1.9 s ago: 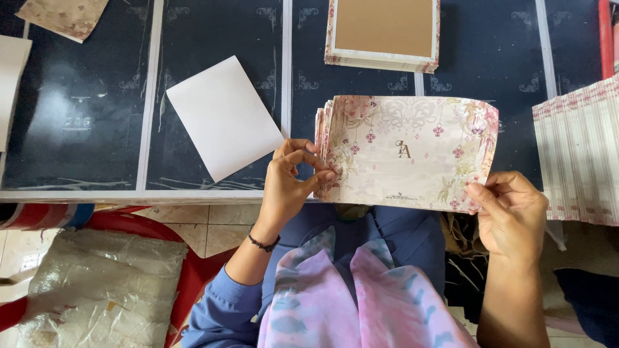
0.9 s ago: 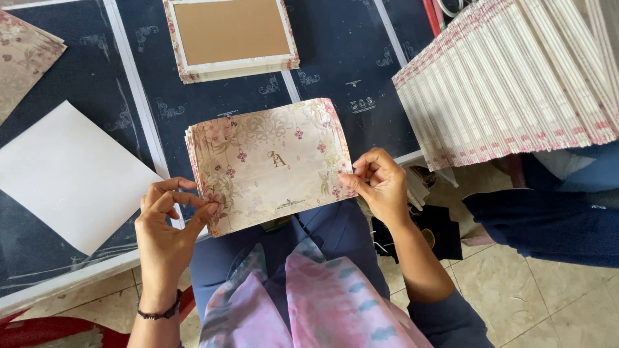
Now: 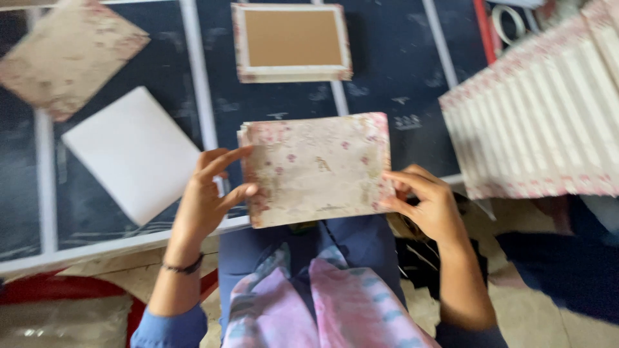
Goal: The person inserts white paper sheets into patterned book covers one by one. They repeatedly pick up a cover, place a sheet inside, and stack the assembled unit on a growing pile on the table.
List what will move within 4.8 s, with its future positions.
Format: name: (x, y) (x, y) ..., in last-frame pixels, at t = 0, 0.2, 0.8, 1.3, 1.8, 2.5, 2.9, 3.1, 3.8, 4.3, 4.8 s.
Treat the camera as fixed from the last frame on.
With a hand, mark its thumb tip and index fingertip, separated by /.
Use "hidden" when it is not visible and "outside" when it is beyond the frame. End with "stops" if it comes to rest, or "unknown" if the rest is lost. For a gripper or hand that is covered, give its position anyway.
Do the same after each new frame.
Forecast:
floral monogram sheet with white back: (135, 155) (135, 155) (135, 155) (135, 155) (135, 155) (135, 155) (135, 155) (135, 155) (135, 155) (141, 151) (82, 131)
brown board with floral border: (292, 39) (292, 39) (292, 39) (292, 39) (292, 39) (292, 39) (295, 36) (290, 18) (315, 167) (314, 164) (325, 162)
left hand: (259, 188)/(248, 151) (262, 185)/(249, 142) (257, 184)/(252, 142) (258, 183)/(249, 138) (263, 202)/(253, 141) (272, 226)/(256, 166) (268, 219)/(255, 169) (270, 216)/(254, 167) (210, 199)/(199, 169) (117, 206)/(117, 197) outside
right hand: (383, 200)/(385, 175) (385, 202)/(385, 175) (388, 192)/(387, 175) (387, 197)/(385, 172) (345, 175)/(361, 114) (327, 83)/(324, 37) (332, 75)/(324, 49) (339, 34)/(325, 23) (360, 208)/(350, 199) (352, 206)/(343, 197) (362, 217)/(355, 198)

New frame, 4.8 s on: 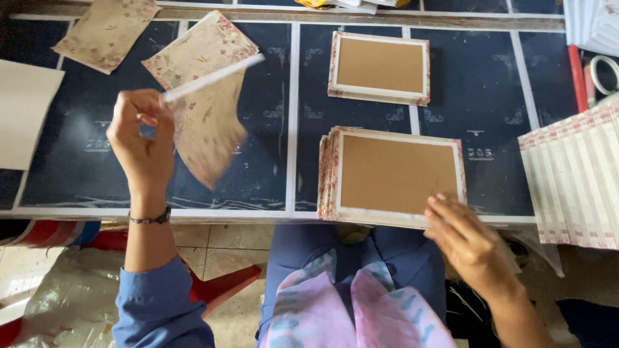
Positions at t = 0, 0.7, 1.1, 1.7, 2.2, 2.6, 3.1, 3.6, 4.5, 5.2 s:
floral monogram sheet with white back: (211, 116) (353, 178) (428, 170) (412, 178) (402, 179) (394, 178) (397, 181) stops
left hand: (160, 113)/(159, 116) (358, 124)/(351, 131) (348, 202)/(335, 191) (334, 191)/(331, 187) (335, 192)/(330, 189) (330, 191)/(327, 187) (331, 190)/(337, 163) (333, 181)/(335, 146) (329, 182)/(339, 146) (374, 190)/(353, 136)
right hand: (427, 234)/(426, 213) (447, 193)/(450, 191) (491, 206)/(504, 205) (478, 213)/(485, 209) (468, 212)/(478, 207) (459, 209)/(466, 208) (458, 213)/(464, 212) (455, 222)/(461, 211) (456, 225)/(460, 218) (420, 188)/(439, 140)

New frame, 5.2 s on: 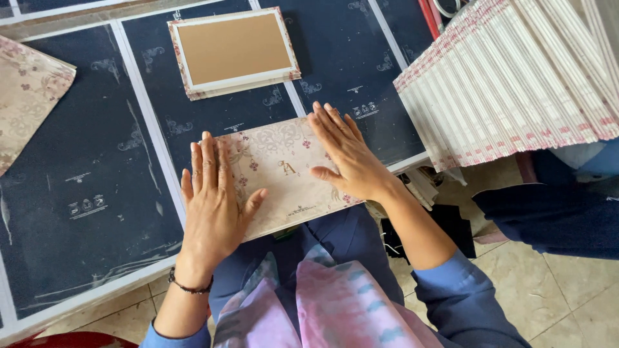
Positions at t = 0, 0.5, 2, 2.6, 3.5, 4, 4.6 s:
floral monogram sheet with white back: (283, 176) (282, 174) (291, 173) (307, 179) (291, 196) stops
stack of floral covers: (282, 178) (282, 178) (286, 175) (294, 150) (283, 164) stops
left hand: (266, 191)/(219, 142) (258, 186)/(218, 141) (239, 193)/(197, 160) (214, 210)/(147, 124) (254, 212)/(158, 139) (228, 203)/(186, 147) (202, 213)/(172, 148)
right hand: (311, 171)/(312, 115) (313, 159)/(316, 108) (338, 146)/(331, 126) (360, 173)/(374, 163) (332, 200)/(358, 98) (338, 188)/(340, 126) (357, 178)/(357, 120)

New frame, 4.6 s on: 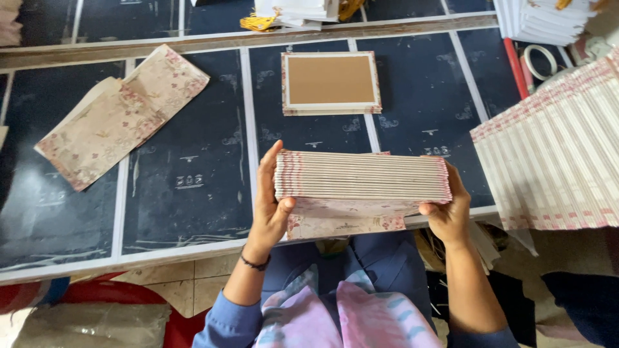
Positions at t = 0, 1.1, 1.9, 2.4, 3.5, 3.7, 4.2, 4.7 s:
floral monogram sheet with white back: (360, 207) (358, 208) (365, 200) (352, 190) stops
stack of floral covers: (362, 182) (360, 184) (366, 191) (351, 191) (344, 194) stops
brown board with floral border: (330, 80) (330, 80) (330, 80) (330, 80) (330, 80) (329, 80) (330, 81) (369, 148)
left hand: (288, 203)/(275, 148) (287, 199)/(277, 146) (307, 164)/(290, 130) (292, 150)/(290, 151) (264, 185)/(268, 177) (264, 186)/(269, 180) (267, 183)/(270, 181) (248, 182)/(259, 169)
right hand: (422, 210)/(431, 158) (423, 207)/(430, 161) (440, 157)/(434, 178) (408, 147)/(404, 173) (350, 118)/(349, 80) (355, 112)/(348, 87) (362, 88)/(350, 72) (442, 155)/(434, 168)

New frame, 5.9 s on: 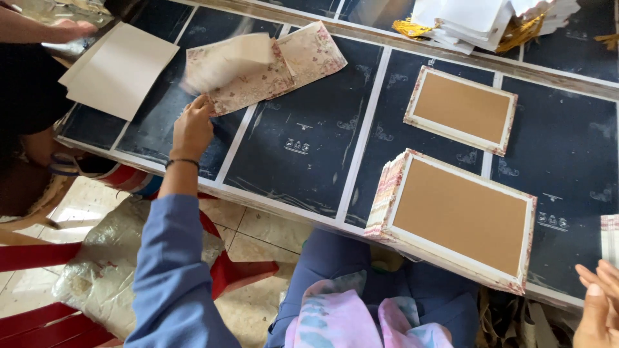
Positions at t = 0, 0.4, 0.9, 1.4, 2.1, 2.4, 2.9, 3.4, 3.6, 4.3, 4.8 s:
floral monogram sheet with white back: (228, 63) (238, 66) (301, 142) (231, 77) (361, 123) (476, 174) (481, 216) (478, 217) (471, 216) (460, 217) (459, 217)
left hand: (203, 121)/(212, 113) (203, 87)/(208, 86) (312, 173)/(310, 176) (192, 77)/(181, 84) (375, 125)/(379, 123) (397, 190)/(376, 153) (400, 214)/(391, 211) (399, 213)/(391, 208) (399, 216)/(389, 211) (393, 214)/(385, 211) (394, 215)/(385, 212)
right hand: (597, 287)/(598, 271) (600, 273)/(600, 247) (319, 234)/(308, 221) (311, 204)/(314, 205) (444, 180)/(442, 187) (552, 243)/(563, 243) (548, 281)/(552, 276) (538, 279)/(542, 277) (530, 279)/(540, 277) (517, 271)/(527, 275) (513, 274)/(524, 276)

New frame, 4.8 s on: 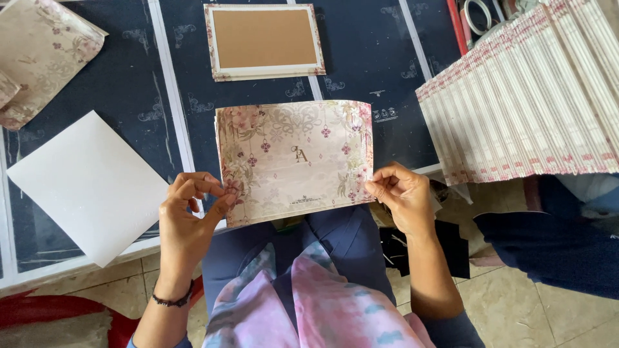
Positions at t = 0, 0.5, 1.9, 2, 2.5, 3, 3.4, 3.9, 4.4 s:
floral monogram sheet with white back: (91, 188) (91, 188) (91, 188) (91, 188) (91, 188) (91, 188) (91, 188) (91, 188) (78, 170)
brown board with floral border: (264, 40) (264, 40) (264, 40) (264, 40) (265, 41) (300, 49) (292, 156) (293, 159) (312, 155)
left hand: (233, 195)/(221, 197) (236, 193)/(229, 175) (225, 171)/(223, 142) (226, 168)/(223, 142) (226, 166)/(224, 141) (223, 169)/(217, 136) (195, 174)/(194, 149) (67, 258)/(64, 240) (10, 217)/(7, 209)
right hand: (363, 183)/(371, 180) (369, 184)/(378, 174) (342, 139)/(358, 136) (335, 90)/(353, 99) (295, 79)/(287, 53) (374, 58)/(365, 38) (325, 198)/(317, 194) (335, 213)/(333, 182) (361, 160)/(369, 153)

